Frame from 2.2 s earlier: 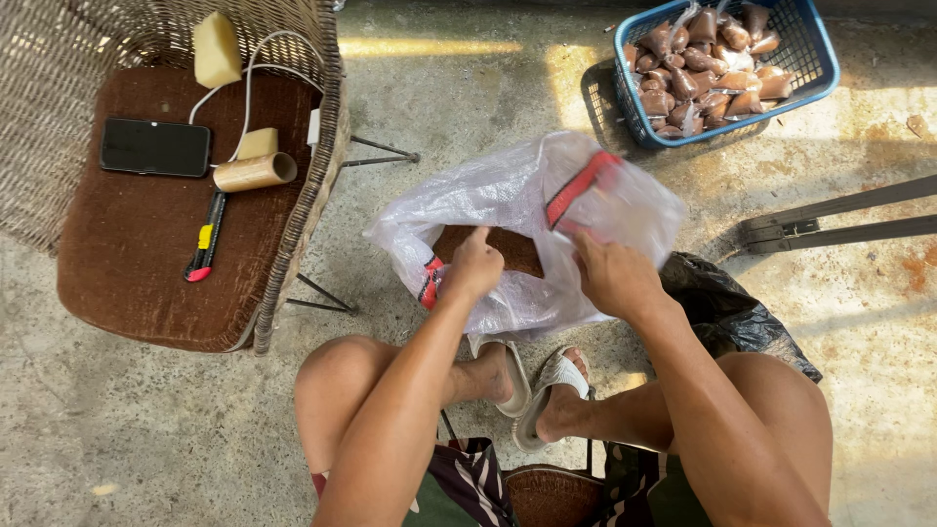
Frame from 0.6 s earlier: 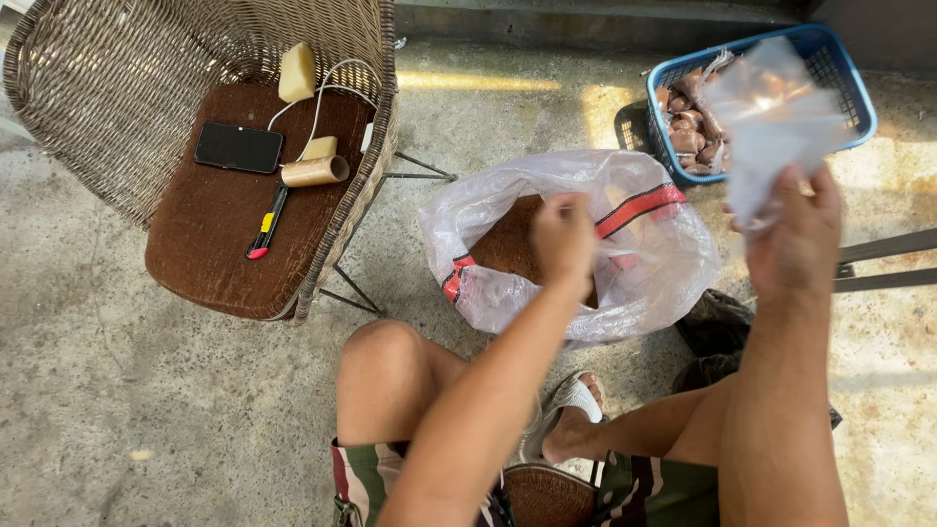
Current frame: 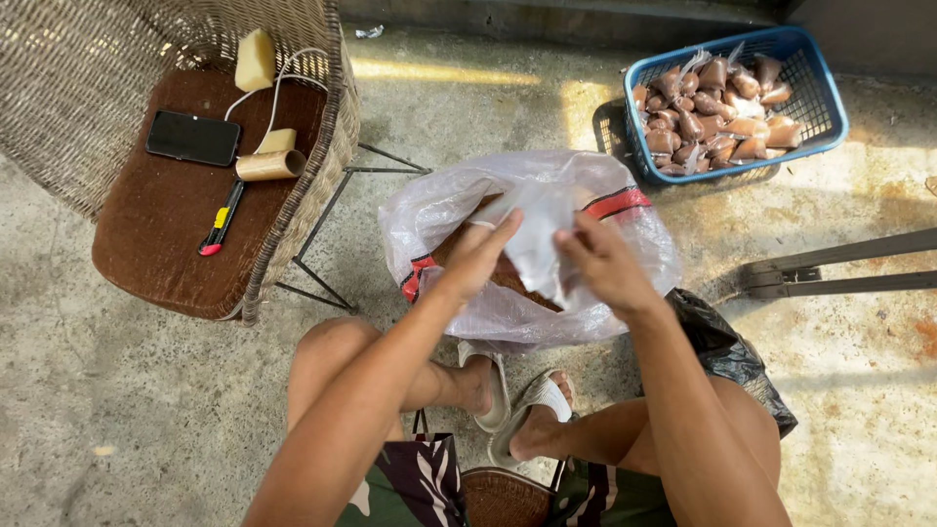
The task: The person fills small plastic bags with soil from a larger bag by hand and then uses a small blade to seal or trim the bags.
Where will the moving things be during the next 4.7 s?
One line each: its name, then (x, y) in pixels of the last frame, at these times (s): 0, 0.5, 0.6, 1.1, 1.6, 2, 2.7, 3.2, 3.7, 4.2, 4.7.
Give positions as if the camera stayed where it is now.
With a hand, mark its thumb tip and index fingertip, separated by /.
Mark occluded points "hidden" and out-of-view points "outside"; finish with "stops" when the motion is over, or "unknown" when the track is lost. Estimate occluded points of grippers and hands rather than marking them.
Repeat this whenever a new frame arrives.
small clear plastic bag: hidden (483, 214) (486, 213) (527, 235) (535, 218) (523, 247) (533, 237) (530, 248) (529, 254) (521, 251) (493, 237)
bunch of empty clear plastic bags: (536, 234) (547, 260) (547, 264) (542, 272) (536, 281) stops
left hand: (515, 215)/(519, 202) (483, 211)/(482, 221) (491, 216)/(483, 224) (502, 202)/(519, 225) (472, 202)/(479, 206) (528, 242)/(507, 251) (522, 234)/(511, 259) (524, 244)/(517, 247) (523, 241)/(513, 252) (514, 244)/(506, 242) (484, 232)/(480, 233)
right hand: (566, 231)/(557, 237) (563, 251)/(576, 262) (560, 255)/(570, 257) (545, 260)/(538, 248) (601, 212)/(589, 221) (532, 259)/(548, 210) (547, 237)/(558, 256) (526, 256)/(543, 221) (520, 264)/(537, 228) (525, 251)/(534, 241) (506, 258)/(513, 217)

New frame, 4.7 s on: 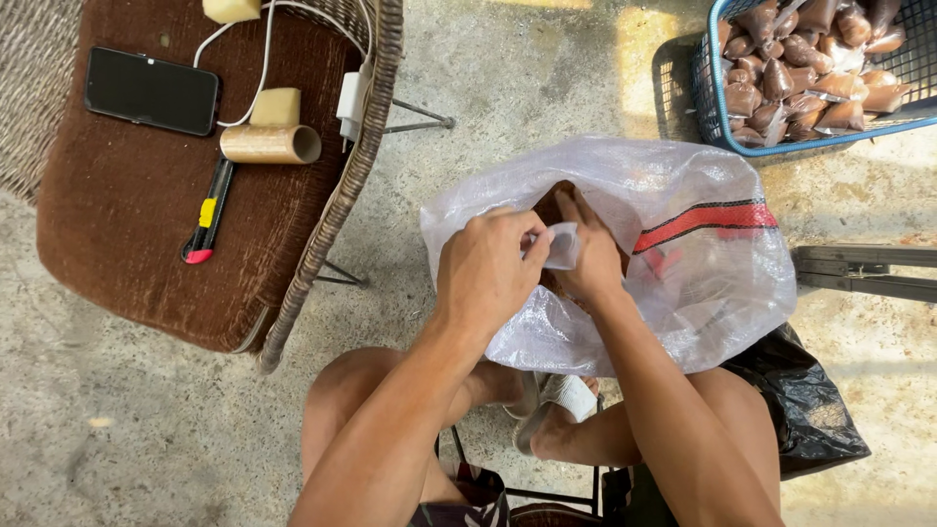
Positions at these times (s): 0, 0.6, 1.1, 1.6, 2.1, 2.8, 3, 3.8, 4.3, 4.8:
small clear plastic bag: (561, 246) (553, 229) (565, 229) (579, 243) (585, 244) (577, 231) (571, 235) (570, 238) (576, 239) (572, 231)
left hand: (550, 238)/(541, 236) (539, 226)/(530, 233) (547, 237)/(536, 244) (560, 231)/(561, 236) (571, 230)/(565, 231) (560, 215)/(554, 216) stops
right hand: (547, 244)/(562, 192) (584, 226)/(573, 217) (588, 249)/(599, 236) (617, 227)/(607, 219) (614, 236)/(610, 210) (556, 255)/(562, 221) (545, 273)/(542, 254) (627, 211)/(608, 189) (605, 228)/(587, 198) (595, 222)/(595, 216)

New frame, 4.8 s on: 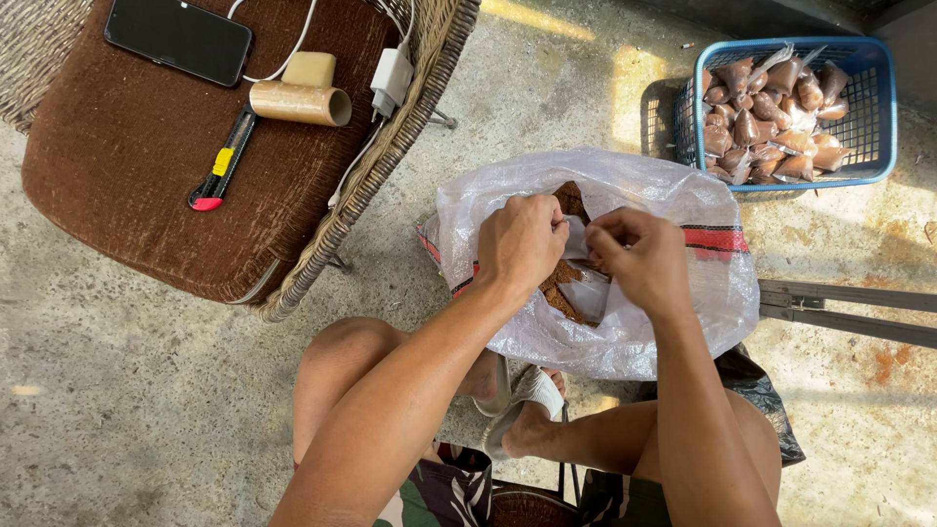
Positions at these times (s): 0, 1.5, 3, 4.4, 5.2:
small clear plastic bag: (575, 243) (577, 246) (582, 238) (584, 250) (657, 278)
left hand: (566, 226)/(557, 226) (561, 230)/(556, 226) (568, 225)/(559, 225) (571, 227)/(562, 228) (653, 326)/(644, 242)
right hand: (596, 237)/(596, 232) (620, 246)/(604, 218) (527, 298)/(528, 290) (594, 250)/(593, 233) (697, 276)/(668, 228)

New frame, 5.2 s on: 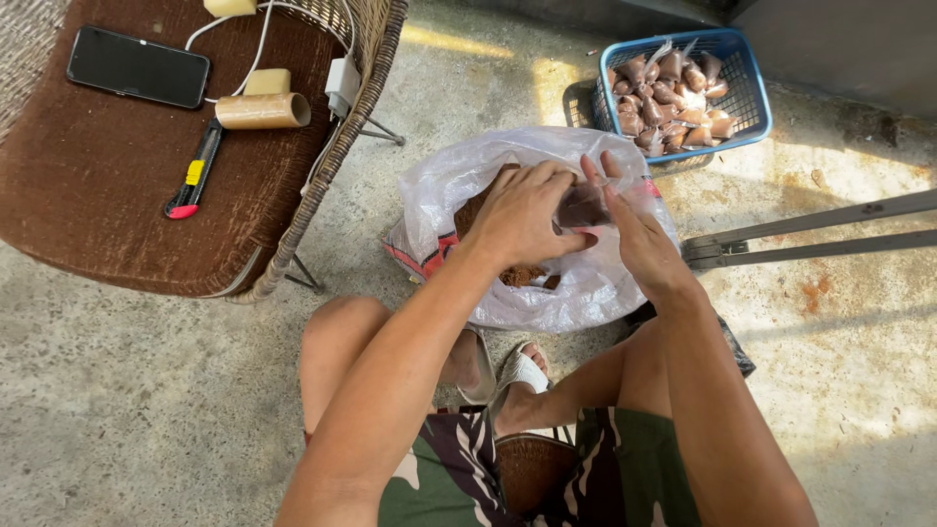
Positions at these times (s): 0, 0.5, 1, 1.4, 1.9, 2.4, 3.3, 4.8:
small clear plastic bag: (584, 205) (676, 218) (699, 267) (832, 298) (712, 307) (867, 346) (789, 382) (683, 426)
left hand: (590, 245)/(570, 182) (663, 236)/(648, 242) (724, 304)/(688, 300) (814, 332)/(792, 286) (782, 280)/(726, 308) (849, 330)/(832, 275) (893, 315)/(849, 339) (754, 368)/(747, 394)
right hand: (610, 189)/(584, 165) (704, 177)/(657, 192) (730, 161)/(721, 191) outside/(771, 284) (793, 181)/(804, 211) outside/(882, 314) outside outside

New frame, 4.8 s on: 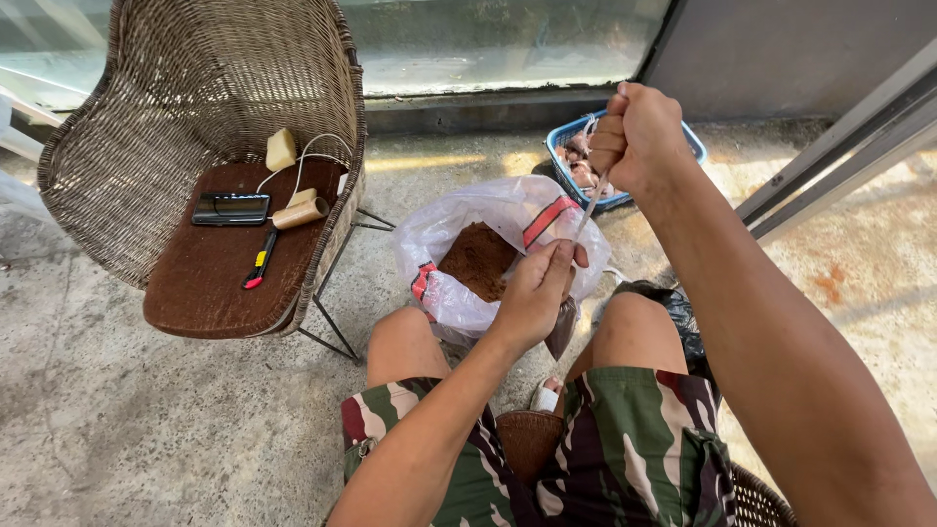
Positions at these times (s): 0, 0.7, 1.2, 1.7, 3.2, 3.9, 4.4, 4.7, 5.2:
small clear plastic bag: (565, 310) (552, 318) (526, 296) (519, 329) (446, 331) (498, 330) (512, 321) (525, 323) (538, 315)
left hand: (568, 244)/(585, 269) (552, 274)/(561, 300) (533, 270)/(534, 286) (525, 320)/(524, 329) (428, 324)/(424, 304) (490, 315)/(491, 283) (522, 336)/(521, 296) (523, 329)/(526, 290) (541, 337)/(542, 289)
right hand: (621, 91)/(632, 111) (641, 60)/(645, 87) (520, 261)/(522, 235) (535, 255)/(585, 272) (442, 290)/(430, 300) (500, 314)/(496, 296) (519, 312)/(519, 314) (528, 304)/(531, 306) (548, 302)/(545, 303)

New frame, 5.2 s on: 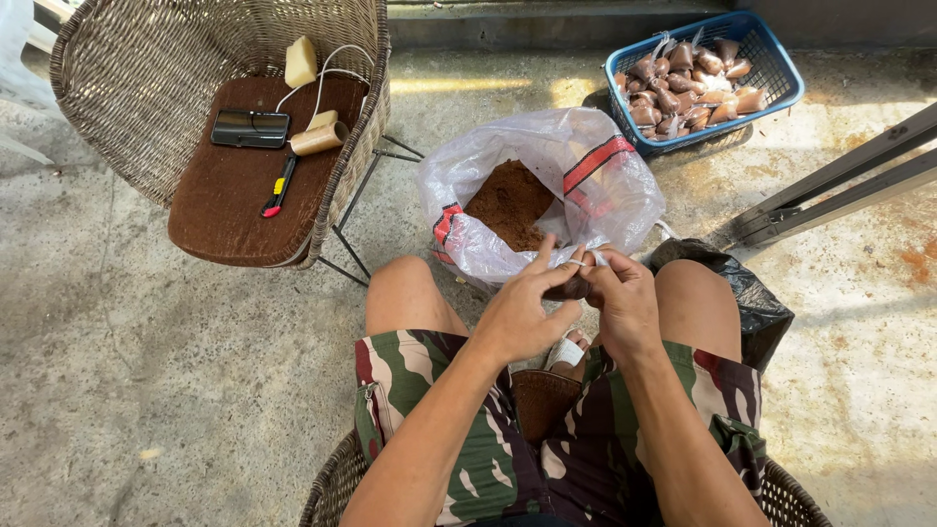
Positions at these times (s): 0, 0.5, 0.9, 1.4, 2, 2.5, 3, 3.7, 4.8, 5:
small clear plastic bag: (572, 283) (570, 290) (563, 280) (547, 272) (556, 281) (541, 289) (543, 278) (545, 269) (551, 260) (550, 263)
left hand: (573, 311)/(581, 254) (565, 279)/(576, 263) (554, 308)/(544, 266) (555, 279)/(547, 263) (554, 266)/(561, 253) (548, 265)/(547, 252) (551, 251)/(559, 254) (547, 250)/(547, 245) (556, 247)/(552, 249) (555, 262)/(552, 259)
right hand: (586, 269)/(582, 269) (575, 273)/(575, 280) (548, 276)/(556, 268) (560, 263)/(568, 259) (564, 275)/(561, 275) (550, 277)/(551, 279) (561, 256)/(556, 256) (558, 249)/(549, 253) (561, 242)/(557, 240) (560, 242)/(555, 244)

